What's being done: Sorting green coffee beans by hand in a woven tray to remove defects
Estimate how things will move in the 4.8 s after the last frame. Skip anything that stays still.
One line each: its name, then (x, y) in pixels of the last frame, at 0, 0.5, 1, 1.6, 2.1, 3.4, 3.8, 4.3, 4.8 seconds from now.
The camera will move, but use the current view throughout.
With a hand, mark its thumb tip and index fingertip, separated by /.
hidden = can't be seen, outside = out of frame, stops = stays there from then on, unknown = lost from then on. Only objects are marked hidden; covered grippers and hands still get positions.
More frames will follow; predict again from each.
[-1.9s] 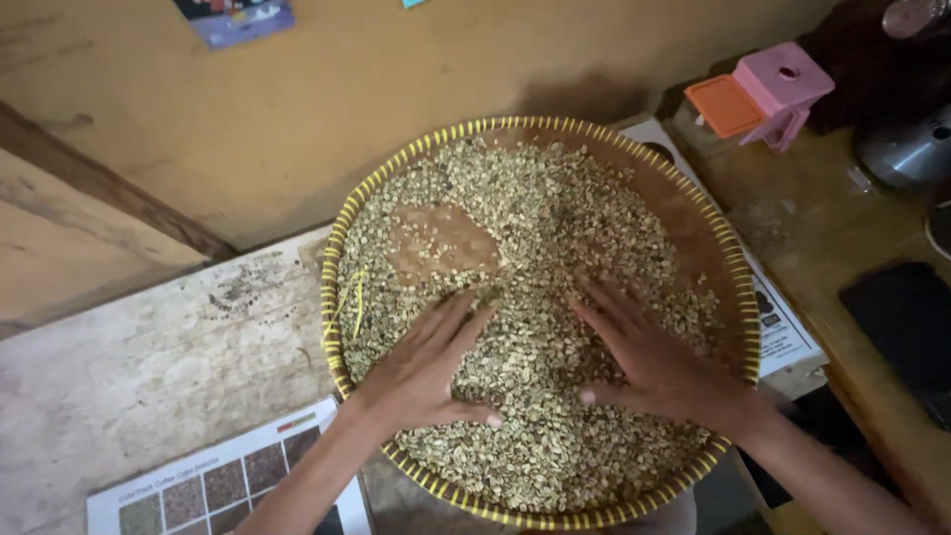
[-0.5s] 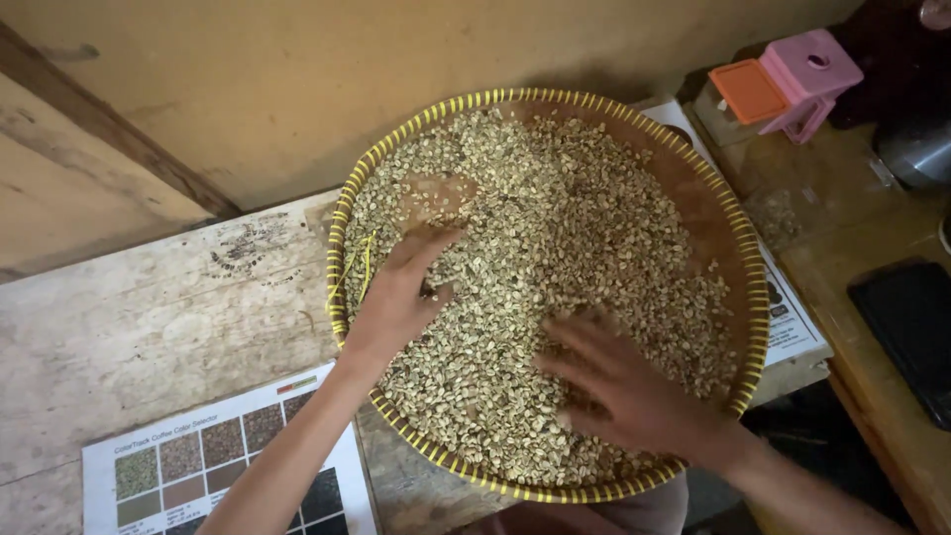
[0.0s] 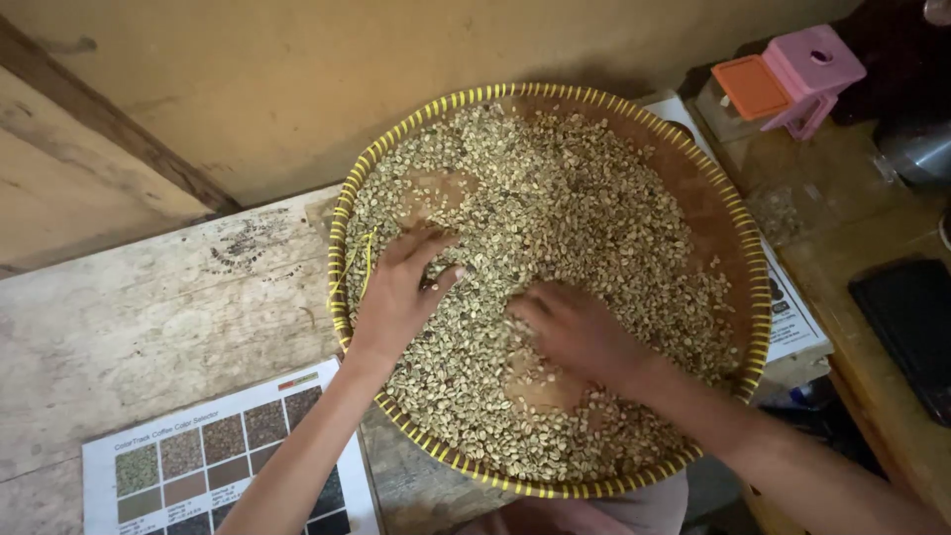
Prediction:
left hand: (465, 273)/(459, 241) (496, 239)/(495, 218) (538, 318)/(524, 277) (490, 208)/(465, 171) (518, 220)/(536, 219) (552, 145)/(561, 164) (569, 213)/(578, 246) (470, 205)/(490, 218) (545, 238)/(584, 269)
right hand: (529, 324)/(508, 308) (546, 266)/(548, 214) (572, 324)/(557, 278) (539, 221)/(532, 163) (590, 235)/(568, 224) (639, 177)/(621, 169) (575, 201)/(553, 192) (627, 221)/(596, 219) (595, 241)/(575, 217)

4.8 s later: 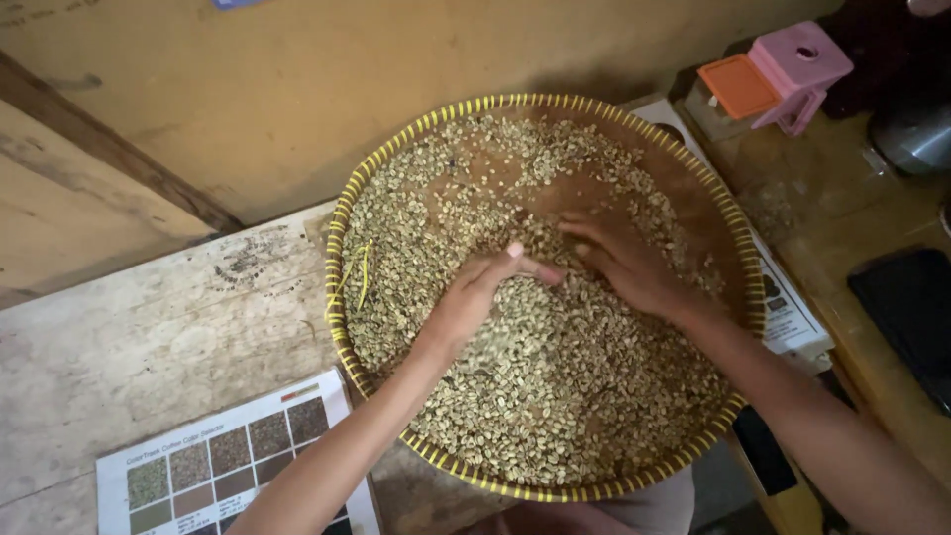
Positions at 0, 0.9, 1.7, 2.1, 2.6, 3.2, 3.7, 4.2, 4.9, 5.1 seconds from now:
green coffee beans: (528, 315) (527, 305) (527, 302) (529, 303) (531, 298) (530, 299) (536, 297) (540, 295) (535, 296) (531, 297)
left hand: (522, 246)/(564, 275) (556, 352)/(513, 255) (465, 228)/(423, 196) (443, 208)/(412, 187) (508, 261)/(504, 216) (534, 290)/(519, 205) (471, 242)/(441, 217) (532, 276)/(560, 277) (459, 273)/(463, 220) (451, 251)/(435, 206)
right hand: (578, 246)/(558, 223) (553, 278)/(535, 237) (515, 406)/(499, 299) (497, 340)/(480, 261) (589, 297)/(568, 249) (612, 303)/(588, 217) (602, 243)/(595, 188) (578, 249)/(565, 237) (525, 338)/(506, 281) (532, 252)/(525, 190)

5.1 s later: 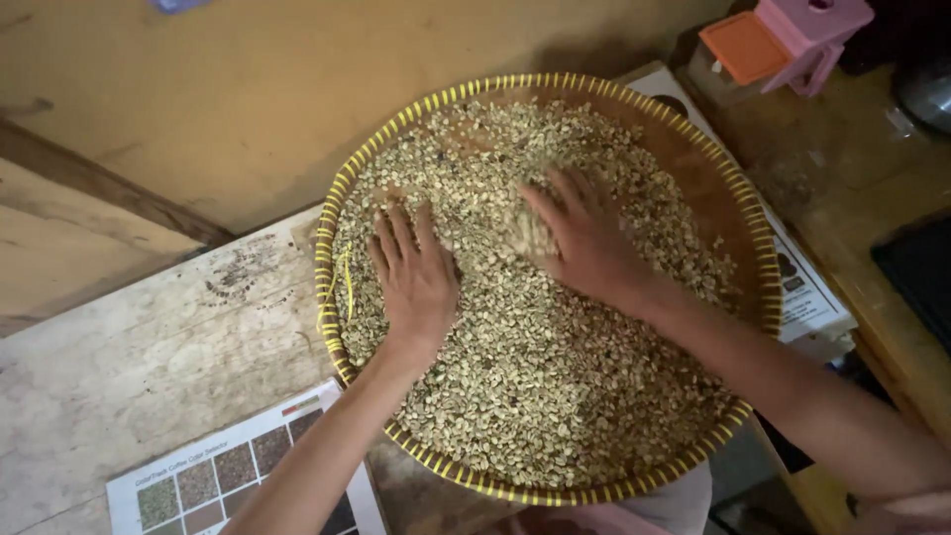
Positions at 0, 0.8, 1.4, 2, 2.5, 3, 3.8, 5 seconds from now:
left hand: (442, 250)/(422, 203) (511, 441)/(526, 294) (467, 297)/(491, 227) (457, 453)/(481, 304) (470, 325)/(475, 205) (469, 293)/(509, 231) (436, 343)/(438, 218) (454, 197)/(443, 166)
right hand: (528, 245)/(516, 181) (587, 427)/(562, 308) (588, 266)/(544, 218) (671, 460)/(618, 301) (607, 305)/(568, 186) (616, 272)/(569, 258) (624, 319)/(595, 195) (508, 206)/(488, 186)

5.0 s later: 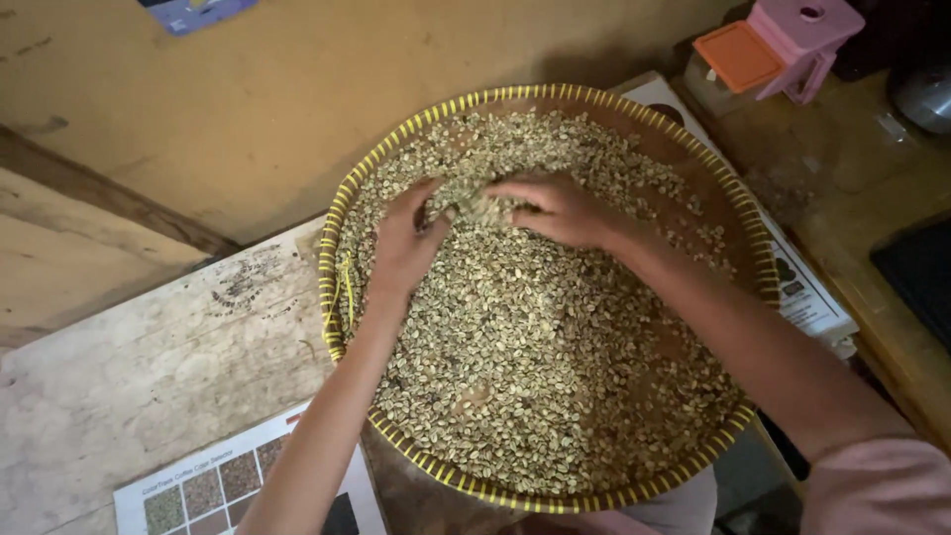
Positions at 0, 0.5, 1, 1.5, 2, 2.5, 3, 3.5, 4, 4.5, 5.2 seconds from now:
left hand: (452, 207)/(441, 177) (453, 227)/(494, 230) (521, 316)/(510, 253) (488, 268)/(486, 229) (477, 268)/(474, 293) (488, 271)/(486, 279) (485, 275)/(492, 271) (486, 280)/(495, 278) (497, 289)/(494, 286) (494, 290)/(492, 287) (500, 331)/(495, 325)
right hand: (505, 216)/(485, 196) (556, 250)/(536, 245) (527, 288)/(512, 265) (554, 253)/(529, 226) (553, 247)/(554, 246) (546, 282)/(546, 276) (552, 319)/(556, 315) (560, 348)/(558, 335) (564, 318)/(563, 314) (540, 329)/(535, 327) (521, 304)/(518, 295)

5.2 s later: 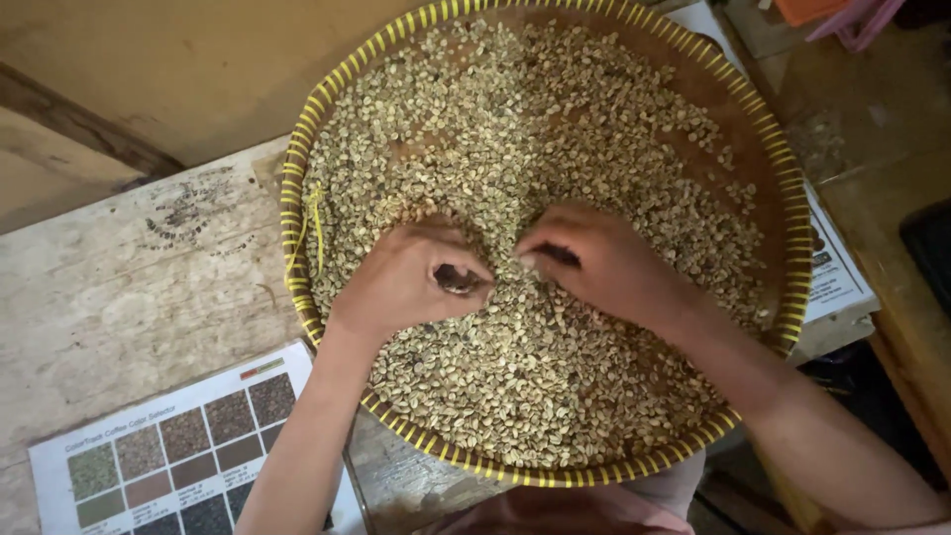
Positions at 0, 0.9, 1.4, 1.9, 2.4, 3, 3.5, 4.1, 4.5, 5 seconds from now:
left hand: (499, 293)/(493, 285) (505, 255)/(509, 247) (498, 255)/(489, 247) (508, 281)/(491, 258) (473, 236)/(470, 244) (515, 297)/(495, 272) (505, 260)/(507, 245) (527, 265)/(539, 254) (504, 241)/(522, 240) (478, 238)/(513, 231)
right hand: (525, 262)/(522, 251) (545, 249)/(522, 245) (572, 232)/(542, 221) (539, 215)/(505, 219) (500, 307)/(483, 295) (547, 211)/(530, 226) (562, 177)/(551, 211) (571, 183)/(571, 212) (557, 198)/(556, 191) (545, 235)/(543, 218)

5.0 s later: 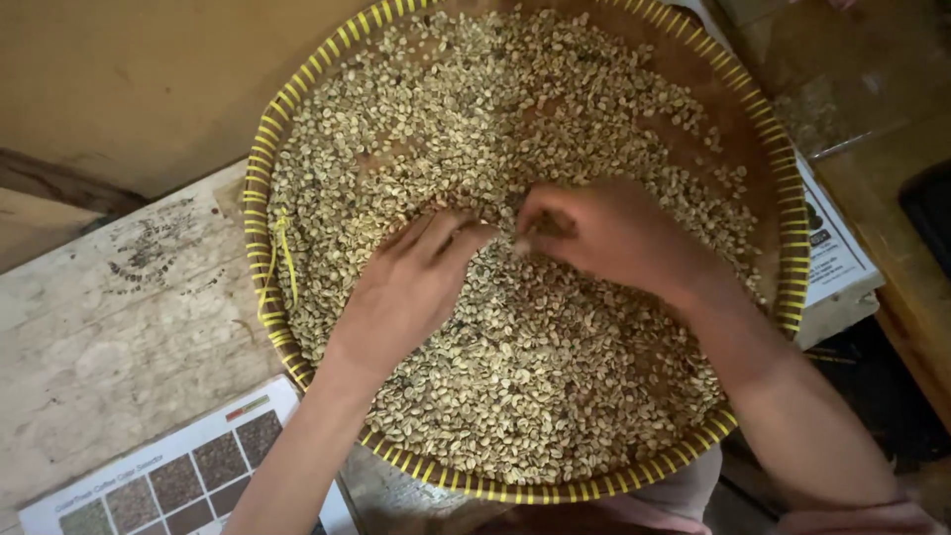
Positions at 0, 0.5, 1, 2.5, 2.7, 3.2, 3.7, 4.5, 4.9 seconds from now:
green coffee beans: (505, 250) (520, 243) (522, 240) (515, 249) stops
left hand: (453, 255)/(490, 244) (488, 267)/(497, 258) (508, 287)/(513, 274) (521, 312)/(511, 289) (496, 274)/(498, 262) (483, 267)/(492, 261) (491, 277)/(500, 273) (488, 280)/(494, 274) (472, 265)/(475, 260)
right hand: (524, 244)/(522, 225) (550, 306)/(534, 250) (551, 259)/(532, 249) (565, 198)/(562, 232) (560, 214)/(568, 253) (565, 313)/(560, 299) (512, 257)/(508, 233) (536, 264)/(514, 257) (538, 265)/(510, 255)

